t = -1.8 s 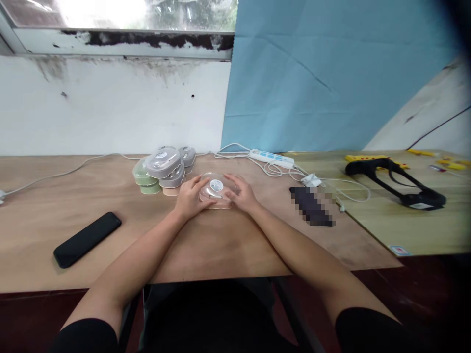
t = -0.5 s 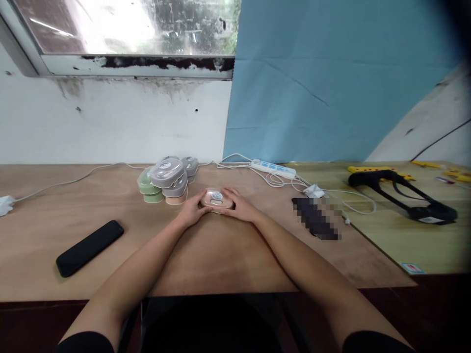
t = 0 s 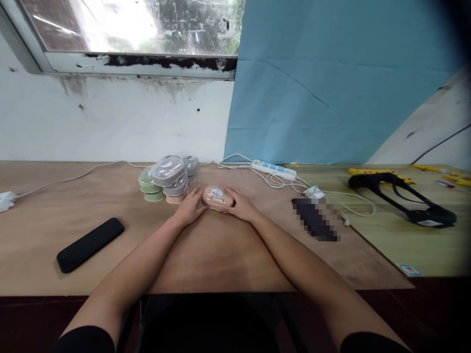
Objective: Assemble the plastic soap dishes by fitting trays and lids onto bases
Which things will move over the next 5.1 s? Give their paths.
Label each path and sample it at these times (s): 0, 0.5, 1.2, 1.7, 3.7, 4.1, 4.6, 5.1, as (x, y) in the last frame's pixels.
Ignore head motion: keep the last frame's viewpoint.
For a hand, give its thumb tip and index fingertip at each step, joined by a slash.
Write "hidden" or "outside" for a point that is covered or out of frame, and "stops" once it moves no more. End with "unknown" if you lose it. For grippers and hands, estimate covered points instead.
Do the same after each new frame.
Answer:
clear soap dish lid: (217, 194) (201, 185) (201, 185) (201, 185) (229, 181) (236, 184) (216, 181) (216, 181)
peach slotted soap dish tray: (217, 199) (204, 191) (204, 191) (204, 191) (220, 204) (222, 205) (222, 205) (212, 192)
left hand: (208, 208)/(207, 188) (186, 183)/(195, 186) (191, 186)/(201, 191) (195, 190)/(201, 193) (214, 203)/(201, 189) (220, 214)/(213, 196) (219, 217)/(213, 201) (206, 193)/(193, 185)
right hand: (220, 209)/(223, 187) (206, 205)/(218, 179) (262, 179)/(250, 178) (279, 184)/(267, 182) (234, 182)/(229, 181) (244, 179)/(247, 180) (230, 190)/(230, 187) (217, 199)/(218, 189)

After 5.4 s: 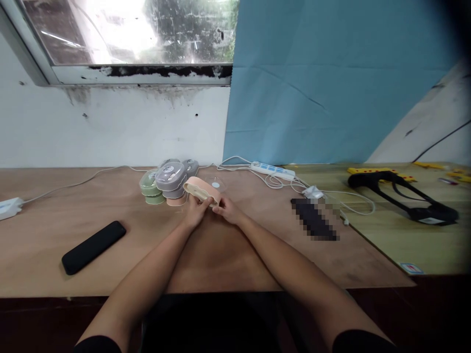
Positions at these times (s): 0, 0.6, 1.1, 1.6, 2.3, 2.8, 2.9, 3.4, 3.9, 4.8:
peach slotted soap dish tray: (202, 188) (213, 182) (251, 179) (246, 182) (232, 180) stops
cream soap dish base: (200, 195) (204, 190) (218, 196) (222, 197) (224, 198) (229, 181) (241, 174) (251, 179) stops
left hand: (211, 198)/(203, 191) (211, 200)/(207, 188) (222, 213)/(207, 188) (223, 215)/(209, 189) (224, 216)/(211, 190) (229, 194)/(219, 176) (234, 197)/(227, 178) (239, 198)/(228, 180) (236, 193)/(227, 184) (213, 199)/(215, 193)
right hand: (213, 205)/(208, 198) (220, 192)/(215, 198) (261, 178)/(254, 180) (253, 181)/(255, 186) (229, 192)/(232, 180) (227, 190)/(230, 180) (241, 182)/(242, 177) (257, 178)/(260, 178) (233, 189)/(232, 182) (229, 192)/(228, 185)

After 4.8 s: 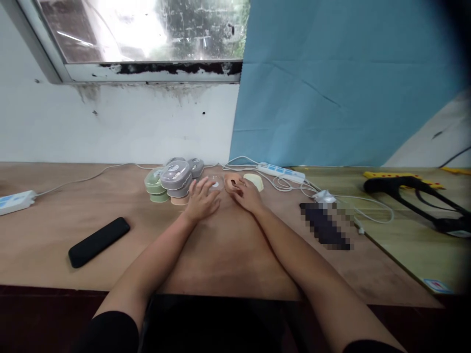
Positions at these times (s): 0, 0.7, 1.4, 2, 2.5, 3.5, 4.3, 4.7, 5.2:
clear soap dish lid: (176, 170) (175, 169) (228, 191) (227, 194) (224, 194) (212, 180) stops
gray slotted soap dish tray: (177, 177) (176, 177) (228, 197) (227, 200) (223, 204) stops
left hand: (217, 199)/(219, 193) (184, 181)/(168, 170) (226, 204)/(220, 188) (225, 206)/(223, 192) (223, 202)/(221, 189) (200, 182)/(198, 170) (208, 189)/(208, 179) (212, 186)/(210, 182) (210, 183)/(209, 181)
right hand: (234, 193)/(233, 185) (235, 191)/(234, 183) (233, 199)/(236, 182) (232, 204)/(234, 184) (231, 202)/(232, 185) (236, 190)/(242, 174) (235, 193)/(235, 183) (235, 193)/(234, 185) (227, 217)/(224, 194)

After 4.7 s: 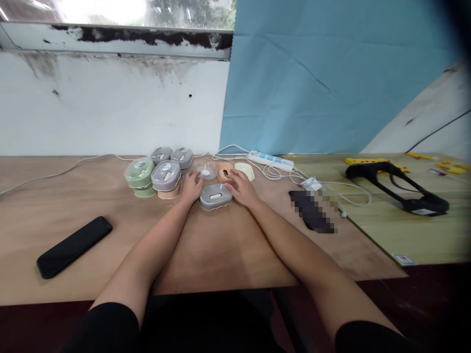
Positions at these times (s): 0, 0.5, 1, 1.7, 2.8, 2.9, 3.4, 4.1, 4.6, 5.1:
gray slotted soap dish tray: (216, 196) (215, 196) (215, 195) (217, 194) (214, 179) (214, 181) (212, 177) (250, 159) (230, 172) (227, 170)
left hand: (202, 178)/(200, 173) (199, 174)/(198, 173) (206, 178)/(208, 181) (209, 180)/(210, 182) (219, 193)/(207, 171) (218, 191)/(205, 171) (212, 184)/(199, 169) stops
right hand: (226, 184)/(225, 176) (218, 210)/(215, 185) (218, 205)/(217, 186) (218, 208)/(216, 185) (224, 190)/(219, 184) (221, 195)/(218, 183) (223, 189)/(222, 181) (262, 166)/(263, 163) (245, 168)/(240, 172) (233, 178)/(237, 175)

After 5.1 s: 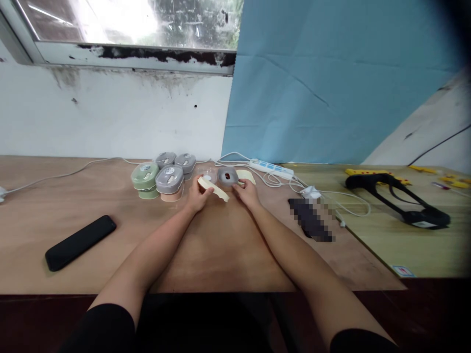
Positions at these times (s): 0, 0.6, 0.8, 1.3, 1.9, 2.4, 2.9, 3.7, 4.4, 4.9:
cream soap dish base: (213, 189) (210, 187) (218, 180) (252, 171) (248, 176) stops
clear soap dish lid: (169, 175) (169, 175) (169, 175) (169, 175) (169, 175) (169, 175) (169, 175) (175, 174) (178, 174) (209, 182)
gray slotted soap dish tray: (170, 181) (170, 181) (170, 181) (170, 181) (170, 181) (170, 181) (170, 181) (178, 180) (181, 179) (210, 188)
left hand: (212, 188)/(203, 176) (209, 185)/(199, 174) (211, 188)/(201, 173) (218, 193)/(213, 181) (217, 194)/(218, 194) (225, 204)/(224, 199) (215, 194)/(214, 188) (185, 184)/(181, 176) (186, 184)/(183, 176) (211, 194)/(207, 185)
right hand: (234, 184)/(237, 181) (220, 200)/(221, 190) (227, 187)/(229, 191) (255, 175)/(258, 175) (251, 177)/(258, 176) (253, 180)/(254, 178) (255, 179)/(254, 179) (255, 178)/(253, 179) (232, 186)/(230, 181) (216, 200)/(217, 190)

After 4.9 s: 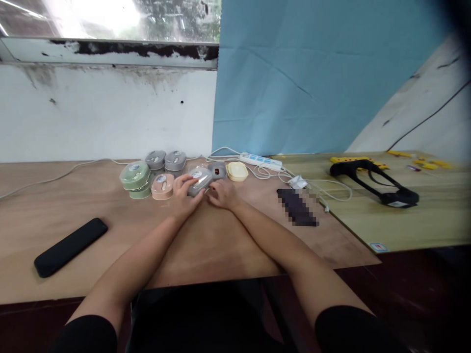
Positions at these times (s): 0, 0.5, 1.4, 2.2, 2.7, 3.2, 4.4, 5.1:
clear soap dish lid: (198, 177) (197, 184) (196, 195) (192, 175) (198, 169) stops
gray slotted soap dish tray: (199, 183) (201, 179) (200, 189) (208, 194) (205, 197) (203, 198) (209, 193) (209, 187)
cream soap dish base: hidden (205, 187) (209, 192) (215, 195) (213, 198) (211, 198) (217, 197) (216, 195)
right hand: (208, 195)/(208, 185) (209, 193)/(213, 175) (220, 180)/(217, 173) (220, 178)/(216, 178) (218, 181)/(214, 180) (218, 182)/(213, 180) (223, 178)/(221, 179) (225, 177)/(227, 183)

